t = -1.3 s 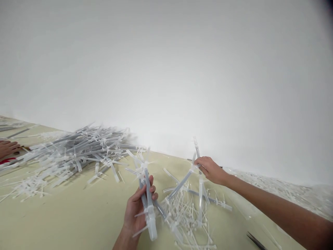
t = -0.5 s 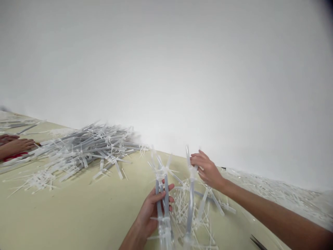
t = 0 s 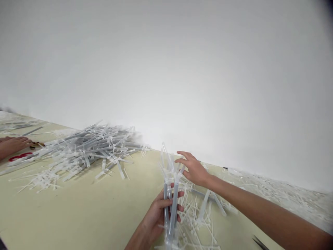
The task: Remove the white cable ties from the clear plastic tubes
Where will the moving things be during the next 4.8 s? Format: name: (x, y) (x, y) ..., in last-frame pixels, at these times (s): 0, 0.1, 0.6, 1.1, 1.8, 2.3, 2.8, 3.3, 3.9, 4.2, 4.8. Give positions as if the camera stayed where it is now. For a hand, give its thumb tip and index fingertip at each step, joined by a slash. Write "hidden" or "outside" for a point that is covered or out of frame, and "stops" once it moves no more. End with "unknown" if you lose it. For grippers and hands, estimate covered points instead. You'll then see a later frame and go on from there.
bundle of clear plastic tubes with white ties: (169, 205) (170, 205) (168, 201) (165, 199) (167, 202) (167, 201) (169, 203) (162, 196) (164, 195) (164, 197) (165, 194)
clear Y-shaped tube with white ties: (209, 191) (209, 191) (209, 191) (210, 184) (205, 164) (172, 200) (171, 201) hidden hidden hidden hidden
clear Y-shaped tube with white ties: (206, 195) (206, 195) (206, 195) (206, 195) (206, 195) (199, 192) (195, 190) (192, 188) (200, 180) (200, 176) (200, 171)
left hand: (175, 200)/(174, 186) (174, 200)/(174, 186) (173, 196)/(174, 190) (172, 194)/(173, 194) (172, 195)/(174, 192) (176, 197)/(176, 190) (173, 196)/(174, 195) (168, 191)/(167, 189) (169, 192)/(169, 188) (169, 192)/(169, 188) (171, 194)/(170, 188)
right hand: (186, 170)/(176, 163) (187, 166)/(177, 162) (190, 160)/(186, 144) (217, 181)/(205, 181) (204, 160)/(203, 157) (170, 182)/(172, 185) (169, 182)/(173, 183) (200, 189)/(196, 187) (208, 185)/(205, 183) (206, 182)/(205, 180) (204, 176)/(200, 173)

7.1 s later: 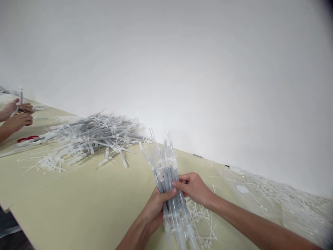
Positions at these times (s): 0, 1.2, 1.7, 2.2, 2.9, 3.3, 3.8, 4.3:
bundle of clear plastic tubes with white ties: (170, 187) (162, 180) (166, 179) (171, 184) (163, 183) (160, 186) (158, 191) (143, 182)
left hand: (177, 189)/(179, 183) (174, 187)/(173, 173) (174, 195)/(174, 174) (173, 193)/(168, 167) (170, 200)/(172, 188) (165, 198)/(169, 185) (170, 214)/(172, 195) (159, 199)/(160, 190)
right hand: (174, 183)/(180, 193) (175, 169)/(173, 166) (162, 189)/(160, 180) (167, 186)/(164, 180) (163, 190)/(163, 188) (162, 199)/(161, 193) (156, 199)/(154, 193) (173, 185)/(173, 168)

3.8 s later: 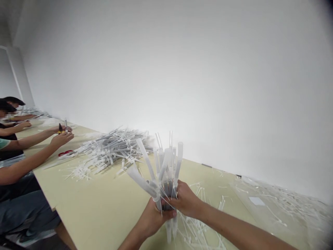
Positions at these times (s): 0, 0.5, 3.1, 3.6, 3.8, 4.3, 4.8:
bundle of clear plastic tubes with white ties: (166, 194) (154, 186) (117, 142) (115, 146) stops
left hand: (177, 215)/(178, 198) (167, 201)/(167, 193) (119, 137)/(115, 139) (98, 169)/(95, 173) (102, 175)/(100, 178) stops
right hand: (164, 200)/(163, 195) (176, 187)/(177, 174) unknown

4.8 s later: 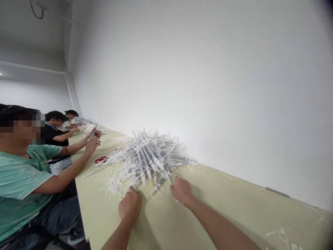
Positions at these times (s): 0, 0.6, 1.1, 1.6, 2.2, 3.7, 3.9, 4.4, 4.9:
clear Y-shaped tube with white ties: (168, 179) (166, 177) (186, 172) (303, 216) outside hidden outside outside outside
left hand: (135, 194)/(136, 194) (135, 194)/(135, 194) (137, 192)/(135, 193) (140, 190)/(138, 191) outside unknown
right hand: (172, 186)/(175, 183) (166, 178)/(169, 174) (197, 180)/(197, 173) outside unknown

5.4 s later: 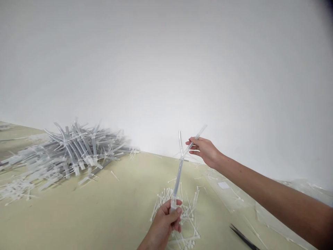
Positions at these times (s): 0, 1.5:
clear Y-shaped tube with white ties: (178, 177) (176, 168)
left hand: (181, 207)/(182, 204) (171, 200)/(178, 199)
right hand: (191, 139)/(191, 141) (184, 130)/(183, 130)

